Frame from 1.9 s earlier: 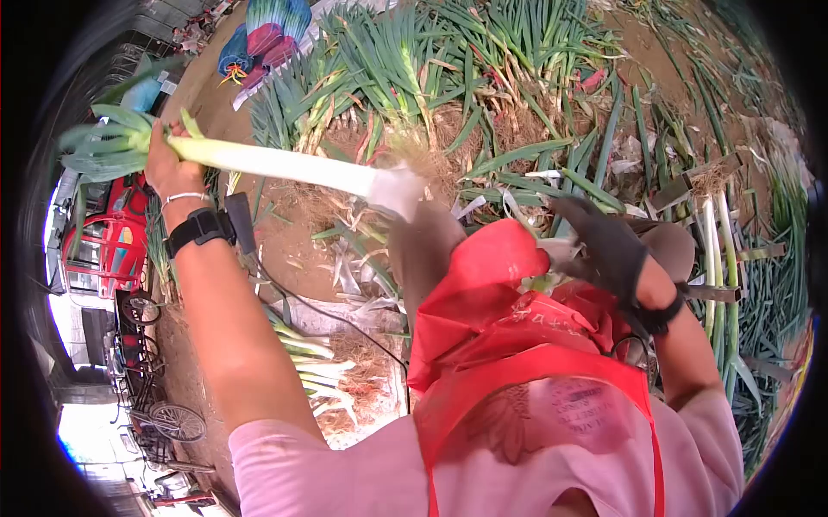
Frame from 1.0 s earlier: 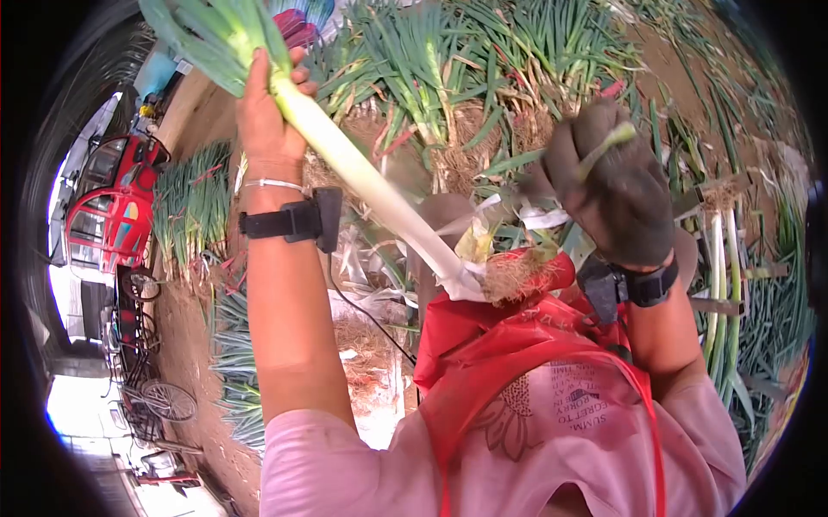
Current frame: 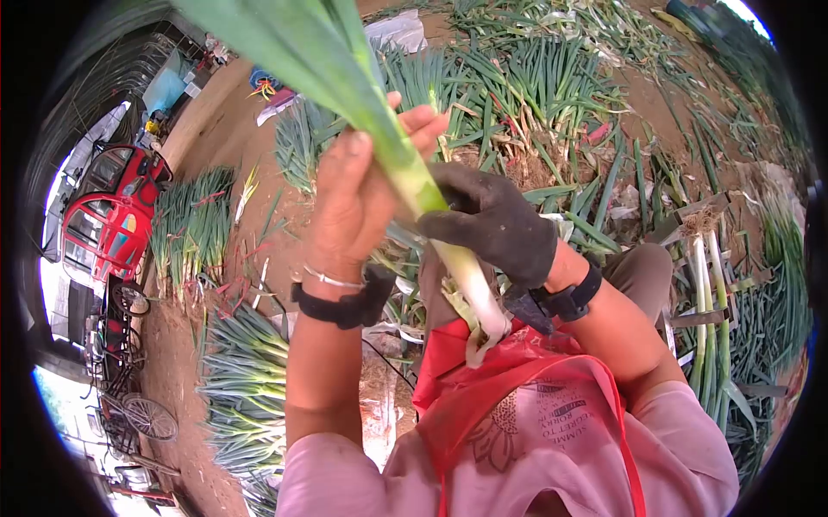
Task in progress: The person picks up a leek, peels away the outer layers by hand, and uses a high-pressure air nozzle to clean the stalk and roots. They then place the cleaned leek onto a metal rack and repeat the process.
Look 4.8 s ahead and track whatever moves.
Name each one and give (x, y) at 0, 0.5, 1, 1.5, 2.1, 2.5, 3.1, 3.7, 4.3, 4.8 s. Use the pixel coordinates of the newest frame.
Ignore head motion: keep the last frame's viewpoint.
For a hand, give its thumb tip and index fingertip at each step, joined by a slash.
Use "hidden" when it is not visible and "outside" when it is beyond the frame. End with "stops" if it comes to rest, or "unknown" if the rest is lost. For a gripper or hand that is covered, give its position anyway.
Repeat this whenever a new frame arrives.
large leek with white stalk and green leaves: (417, 187) (446, 190) (371, 174) (333, 159) (350, 170) (347, 174) (349, 195) (336, 190) (353, 209) (371, 215)
left hand: (363, 121)/(394, 103) (413, 123)/(422, 110) (310, 74)/(317, 74) (274, 80)/(234, 80) (303, 100)/(244, 87) (305, 114)/(277, 97) (293, 136)/(278, 126) (280, 142)/(274, 145) (271, 175)/(263, 183) (290, 194)/(287, 200)
right hand: (432, 228)/(421, 180) (455, 219)/(485, 207) (531, 252)/(536, 232) (535, 276)/(532, 249) (431, 241)/(429, 220) (425, 238)/(429, 231) (469, 285)/(473, 268) (548, 322)/(543, 310) (479, 272)/(488, 272) (468, 257)/(462, 256)

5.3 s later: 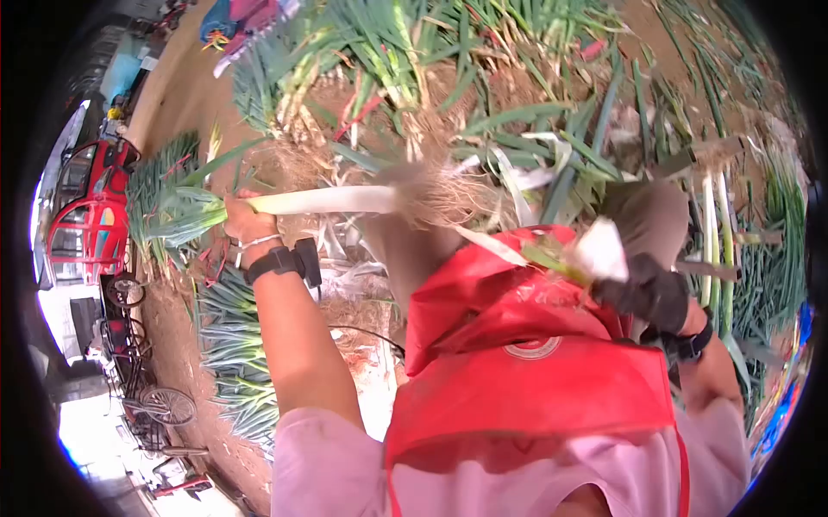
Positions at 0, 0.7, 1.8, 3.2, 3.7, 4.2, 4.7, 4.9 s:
large leek with white stalk and green leaves: (298, 202) (230, 34) (161, 67) (211, 75) (250, 79) (270, 23) (232, 64) (283, 67)
peeled whitish outer leek layer: (589, 255) (614, 106) stops
left hand: (229, 193)/(237, 191) (114, 34)/outside unknown
right hand: (602, 299)/(589, 267) (508, 256)/(509, 183) (316, 149)/(341, 116) (574, 183)/(576, 117) (580, 180)/(575, 149) (530, 150)/(532, 96) (563, 175)/(557, 146) (484, 167)/(488, 141)

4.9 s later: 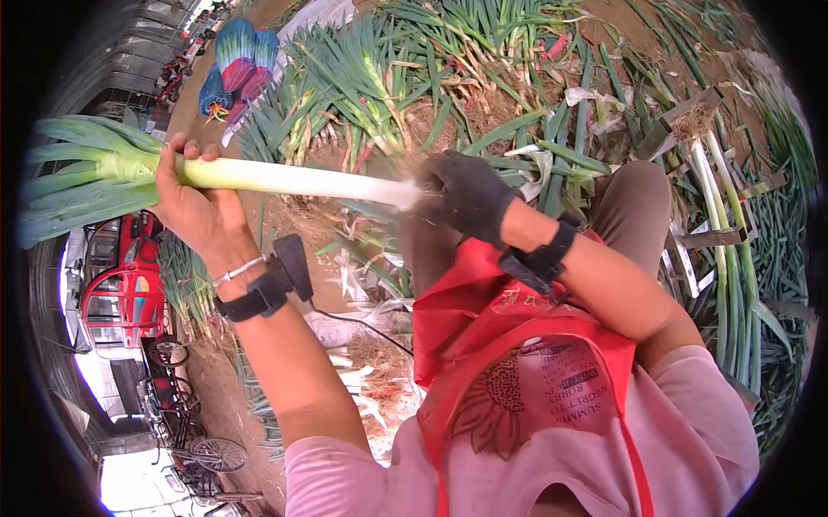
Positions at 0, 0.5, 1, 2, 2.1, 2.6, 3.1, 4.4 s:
large leek with white stalk and green leaves: (246, 176) (268, 204) (268, 235) (279, 294) (284, 294) (300, 265) (302, 266) (376, 174)
left hand: (166, 147)/(175, 141) (202, 185)/(203, 172) (175, 241)/(188, 211) (187, 321)/(192, 293) (195, 317)/(192, 296) (221, 298)/(186, 260) (202, 290)/(204, 266) (185, 167)/(238, 87)
right hand: (426, 206)/(429, 182) (425, 227)/(435, 214) (428, 222)/(422, 213) (421, 244)/(415, 232) (423, 238)/(420, 227) (452, 195)/(455, 188) (438, 227)/(438, 214) (453, 220)/(443, 129)

